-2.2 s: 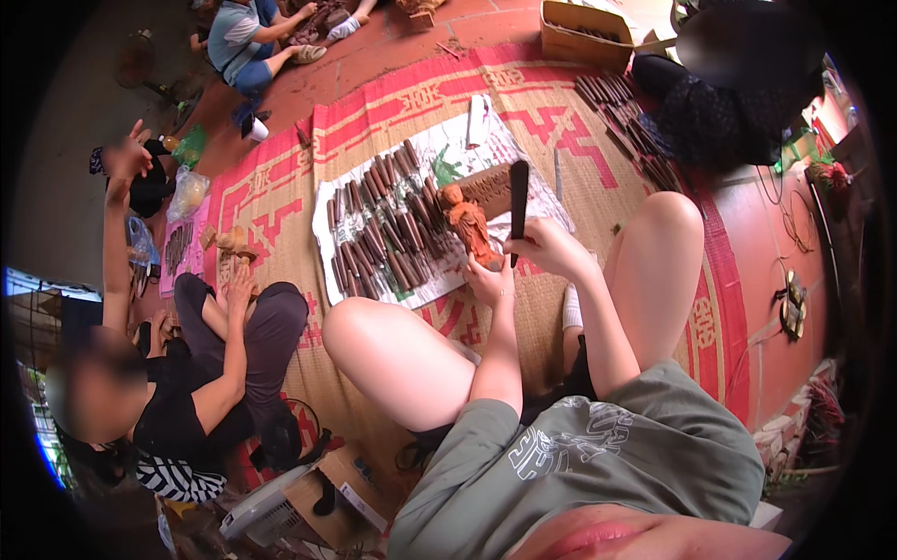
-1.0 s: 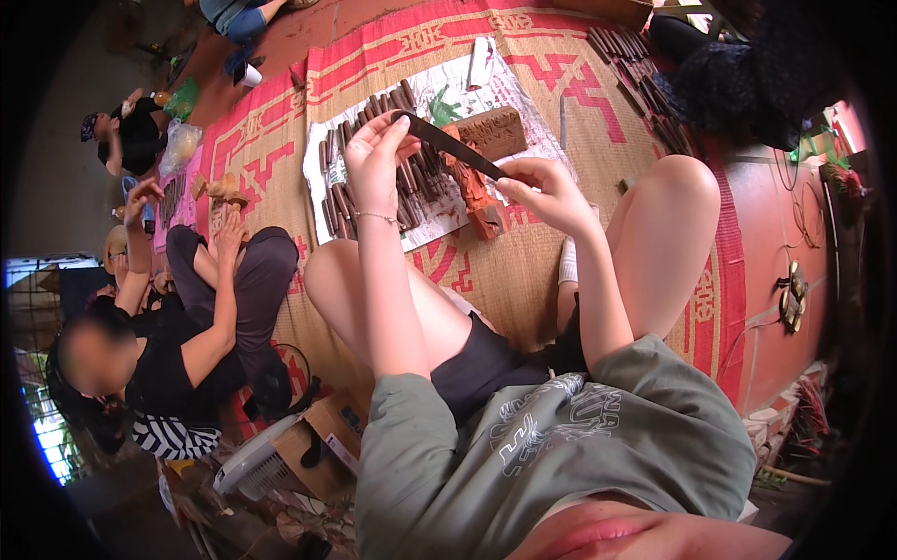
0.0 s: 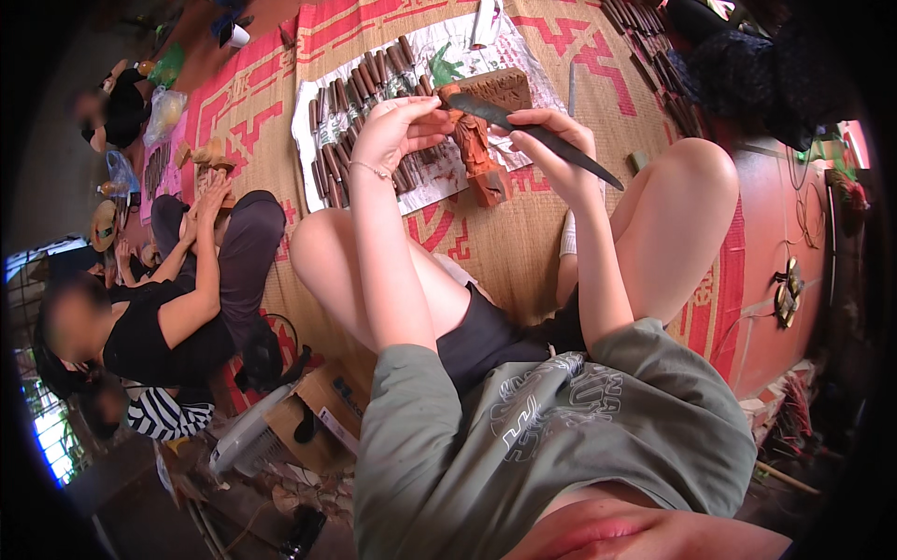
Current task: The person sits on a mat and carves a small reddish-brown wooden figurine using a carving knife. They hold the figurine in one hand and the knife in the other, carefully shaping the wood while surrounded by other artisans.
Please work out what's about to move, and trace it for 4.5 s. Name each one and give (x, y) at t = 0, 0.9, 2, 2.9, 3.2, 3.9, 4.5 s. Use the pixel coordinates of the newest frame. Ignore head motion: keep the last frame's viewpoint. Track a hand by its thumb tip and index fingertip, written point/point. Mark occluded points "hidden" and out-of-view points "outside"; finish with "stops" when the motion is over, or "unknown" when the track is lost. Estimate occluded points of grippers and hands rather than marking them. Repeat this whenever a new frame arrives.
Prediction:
reddish-brown wooden figurine: (475, 151) (468, 126) stops
dark flat carving knife: (535, 134) (510, 161) (515, 176) (522, 164) (525, 166) (512, 169) (510, 167)
left hand: (434, 100)/(439, 106) (498, 160)/(466, 155) (488, 161)/(467, 162) stops
right hand: (517, 133)/(513, 120) (493, 154)/(499, 151) (486, 159)/(492, 160) (490, 156)/(496, 161) (490, 155)/(498, 160) (482, 157)/(492, 164) (483, 152)/(490, 156)

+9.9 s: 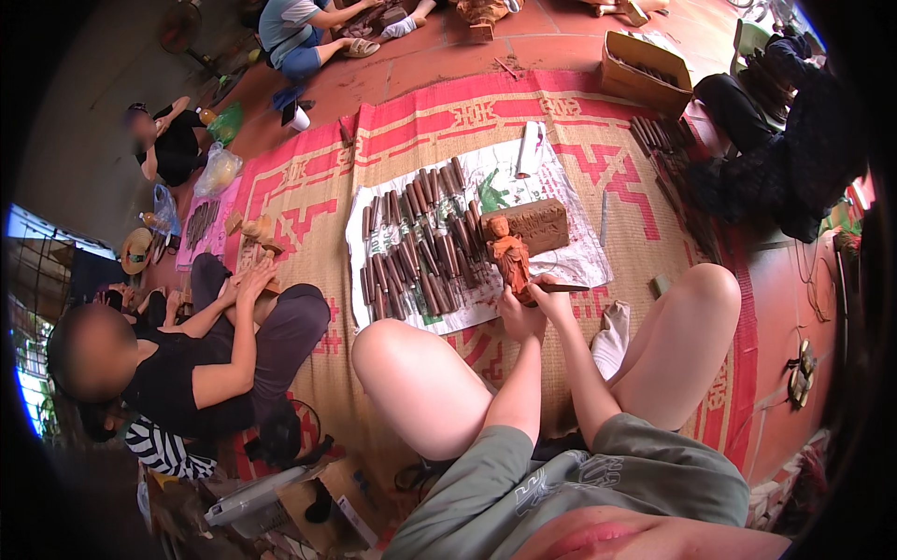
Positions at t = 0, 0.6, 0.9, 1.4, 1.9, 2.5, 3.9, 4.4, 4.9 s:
dark flat carving knife: (556, 287) (548, 293) (548, 293) (550, 296) (533, 288) (545, 286) stops

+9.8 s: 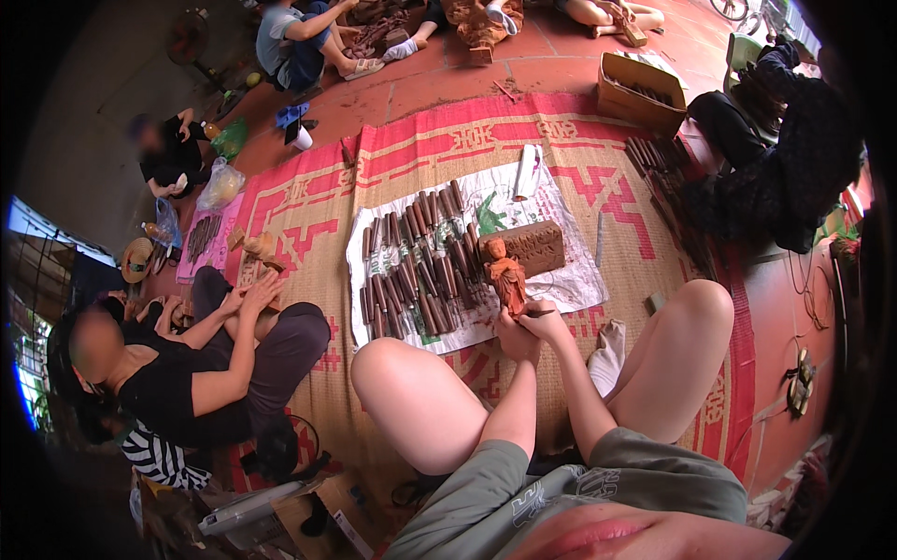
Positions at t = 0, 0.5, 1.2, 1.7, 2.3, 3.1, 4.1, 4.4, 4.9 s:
reddish-brown wooden figurine: (506, 277) (506, 277) (506, 283) (562, 322) (562, 322) (562, 322) (527, 300) (515, 299) (507, 285)
dark flat carving knife: (534, 314) (533, 312) (575, 261) (538, 278) (534, 264) (601, 209) (542, 300) (541, 306) (550, 307)
left hand: (530, 313)/(505, 308) (529, 312)/(504, 307) (536, 311)/(497, 302) (500, 254)/(511, 241) (458, 262)/(466, 257) (560, 290)/(560, 281) (690, 527)/(704, 523) (669, 429)/(678, 414) (526, 317)/(491, 311)
right hand: (520, 316)/(521, 313) (520, 310)/(521, 308) (571, 269)/(570, 266) (568, 307)/(582, 306) (578, 268)/(582, 265) (574, 234)/(575, 225) (517, 301)/(523, 299) (522, 304)/(528, 304) (533, 305)/(540, 304)

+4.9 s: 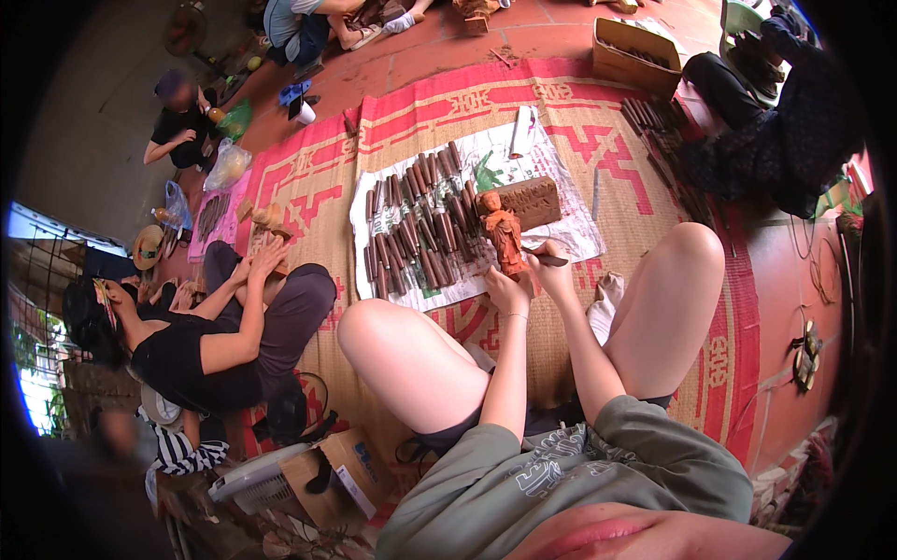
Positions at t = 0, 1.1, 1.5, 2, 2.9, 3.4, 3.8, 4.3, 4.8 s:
left hand: (525, 270)/(491, 264) (532, 259)/(503, 267) stops

